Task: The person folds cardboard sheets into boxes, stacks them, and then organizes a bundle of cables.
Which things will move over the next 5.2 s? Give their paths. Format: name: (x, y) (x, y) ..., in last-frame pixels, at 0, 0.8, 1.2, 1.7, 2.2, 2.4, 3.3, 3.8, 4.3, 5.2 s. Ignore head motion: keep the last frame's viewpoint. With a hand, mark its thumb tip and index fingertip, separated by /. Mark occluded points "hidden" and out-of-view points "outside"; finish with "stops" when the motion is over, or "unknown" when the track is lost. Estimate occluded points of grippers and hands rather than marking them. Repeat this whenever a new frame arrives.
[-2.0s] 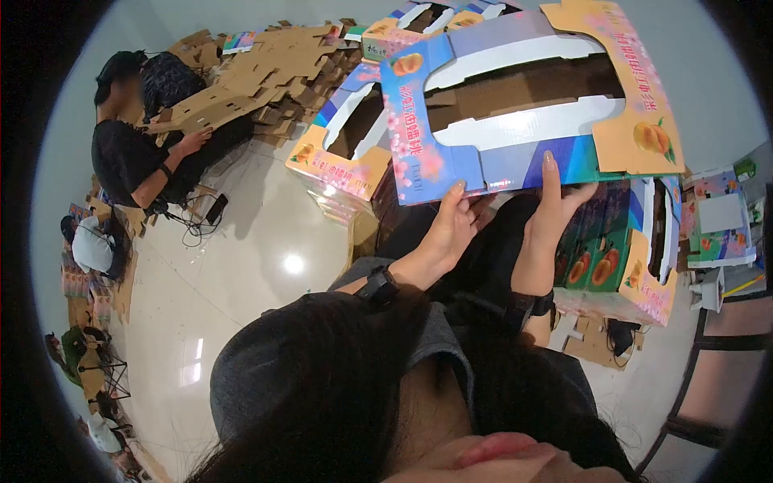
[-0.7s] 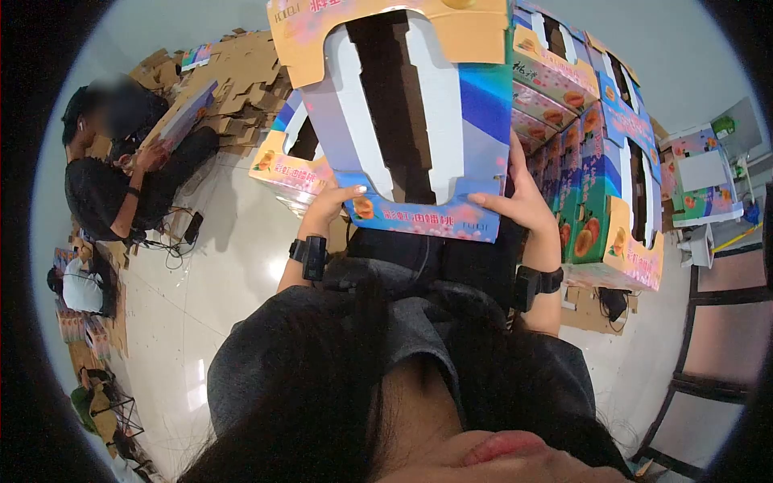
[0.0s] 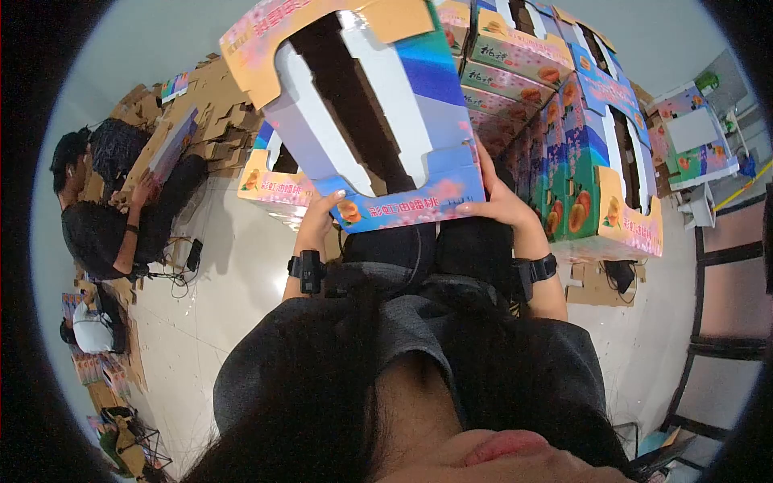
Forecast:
blue and orange peach box: (356, 111) (708, 251) (701, 383) (576, 370) (517, 331) (514, 323) (513, 313) (499, 312) stops
left hand: (339, 191)/(339, 176) (653, 265)/(658, 231) (563, 324)/(587, 313) (534, 305)/(542, 304) (532, 307)/(543, 305) (531, 308)/(543, 305) (531, 309)/(544, 303) (532, 310)/(544, 305) (532, 312)/(544, 305) (533, 311)/(536, 302)
right hand: (459, 203)/(476, 138) (722, 359)/(733, 318) (664, 470)/(671, 459) (587, 410)/(586, 418) (541, 371)/(543, 374) (535, 364)/(531, 369) (488, 330)/(504, 326) (476, 337)/(493, 326) (479, 331)/(504, 320) (506, 349)/(508, 367)

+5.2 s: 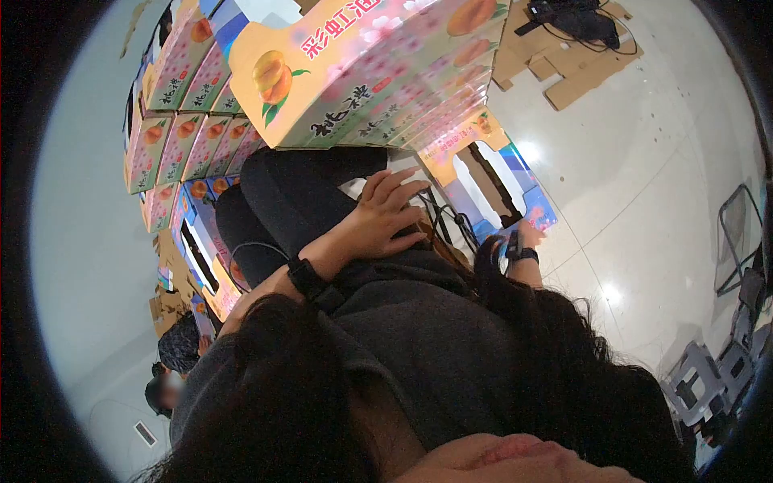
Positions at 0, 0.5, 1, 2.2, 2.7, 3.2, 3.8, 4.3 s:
blue and orange peach box: (487, 181) (487, 175) (495, 182) (487, 179) (491, 187) (541, 231) (546, 222) (551, 214)
right hand: (524, 221)/(545, 235) (483, 167)/(495, 163) (443, 130)/(468, 113) (461, 151)/(469, 142) (504, 249)/(506, 246) (542, 212)/(550, 226) (508, 184)/(524, 185) (507, 257)/(521, 244)

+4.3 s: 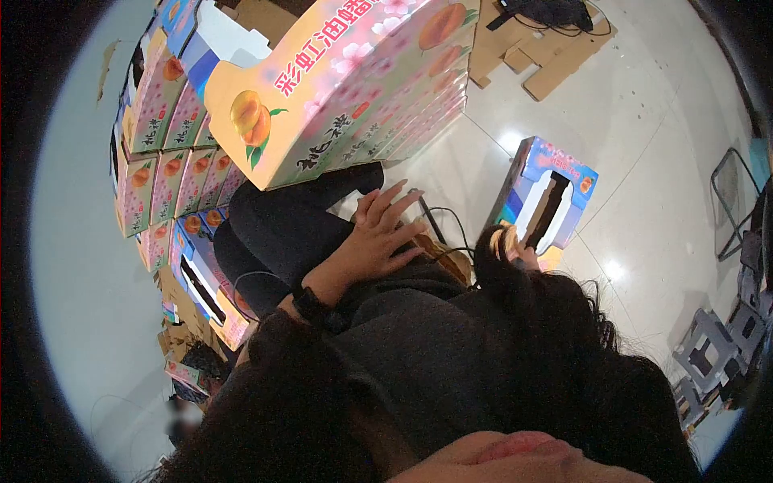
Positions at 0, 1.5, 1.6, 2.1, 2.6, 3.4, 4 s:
blue and orange peach box: (543, 205) (484, 182) (482, 182) (477, 180) (478, 176) (449, 219) (394, 296)
left hand: (417, 250)/(421, 232) (418, 252)/(426, 231) (419, 252)/(426, 231) (420, 251)/(426, 230) (417, 253)/(429, 227) (262, 278)/(266, 265) (211, 297)/(213, 282)
right hand: (505, 253)/(517, 239) (471, 202)/(478, 187) (468, 200)/(474, 185) (459, 211)/(474, 179) (453, 212)/(474, 179) (493, 133)/(498, 131) (338, 265)/(329, 227)

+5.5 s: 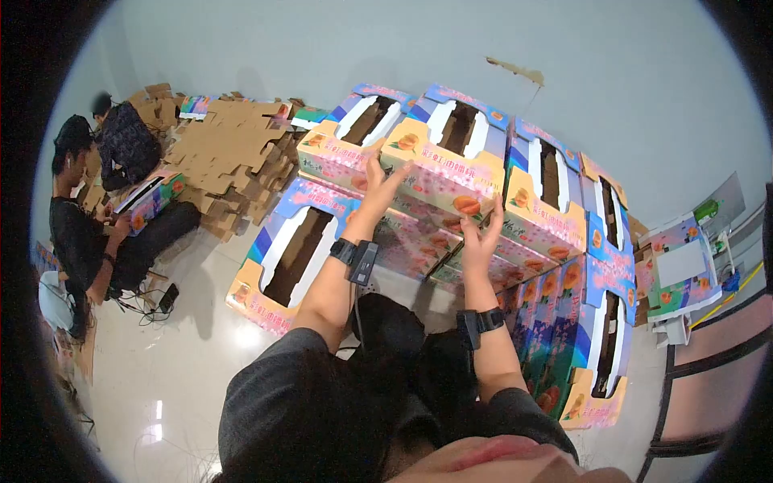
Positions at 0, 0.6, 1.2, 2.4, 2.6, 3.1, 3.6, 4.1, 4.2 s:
blue and orange peach box: (451, 145) (436, 162) (425, 173) (581, 428) (599, 407) (599, 442) (589, 457) (587, 474) outside
left hand: (409, 166)/(382, 146) (375, 175)/(363, 183) (316, 251)/(327, 227) (523, 455)/(546, 437) (555, 468)/(574, 453) outside/(567, 482) (543, 439)/(567, 388) (538, 455)/(557, 413) (540, 469)/(566, 423)
right hand: (468, 220)/(497, 196) (464, 248)/(484, 238) (456, 291)/(465, 258) outside/(653, 474) outside outside outside outside unknown

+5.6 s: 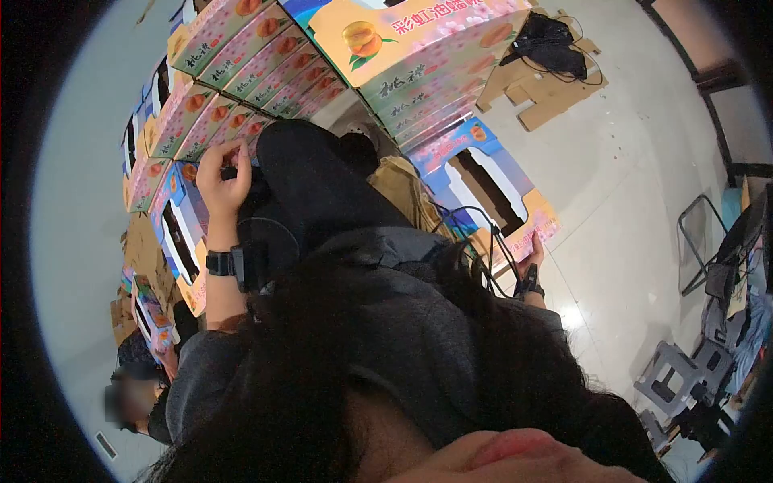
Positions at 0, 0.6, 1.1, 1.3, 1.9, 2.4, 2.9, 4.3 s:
left hand: (243, 147)/(239, 144) (245, 154)/(243, 151) (262, 147)/(258, 142) (266, 147)/(263, 142) (255, 156)/(251, 152) (256, 159)/(252, 155) (232, 170)/(228, 167) (183, 325)/(193, 325)
right hand: (537, 234)/(528, 227) (528, 232)/(514, 228) (524, 228)/(512, 224) (524, 227)/(511, 224) (458, 237)/(475, 200) (463, 232)/(471, 198) (464, 233)/(474, 200) (176, 279)/(176, 255)

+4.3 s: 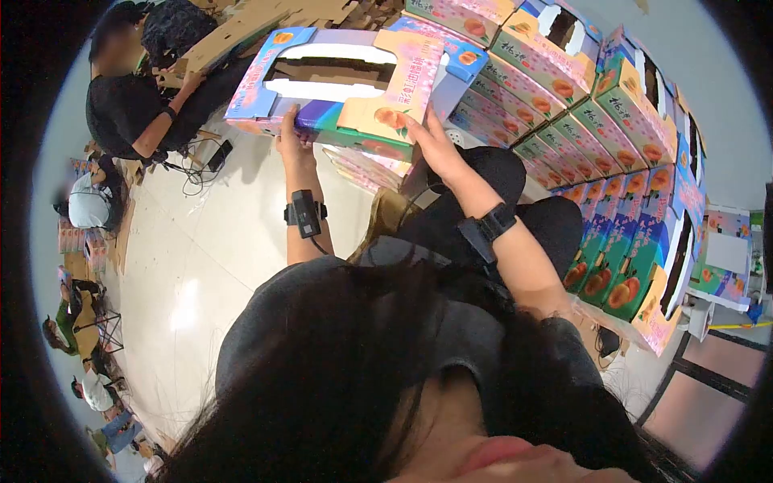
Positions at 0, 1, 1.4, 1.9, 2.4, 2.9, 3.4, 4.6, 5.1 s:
blue and orange peach box: (336, 87) (489, 90) (555, 157) (527, 188) (560, 217) (599, 238) (614, 252) (623, 278) (621, 264)
left hand: (293, 110)/(286, 117) (318, 143)/(369, 110) (420, 141)/(441, 108) (414, 153)/(435, 109) (467, 149)/(479, 120) (483, 280)/(517, 198) (522, 276)/(537, 208) (512, 296)/(548, 217) (532, 270)/(546, 219)
right hand: (407, 119)/(418, 100) (572, 208)/(558, 188) (570, 276)/(568, 252) (647, 311)/(643, 246) (597, 303)/(628, 242) (587, 321)/(609, 280) (589, 324)/(601, 292) (672, 333)/(673, 306) (667, 307)/(674, 282)

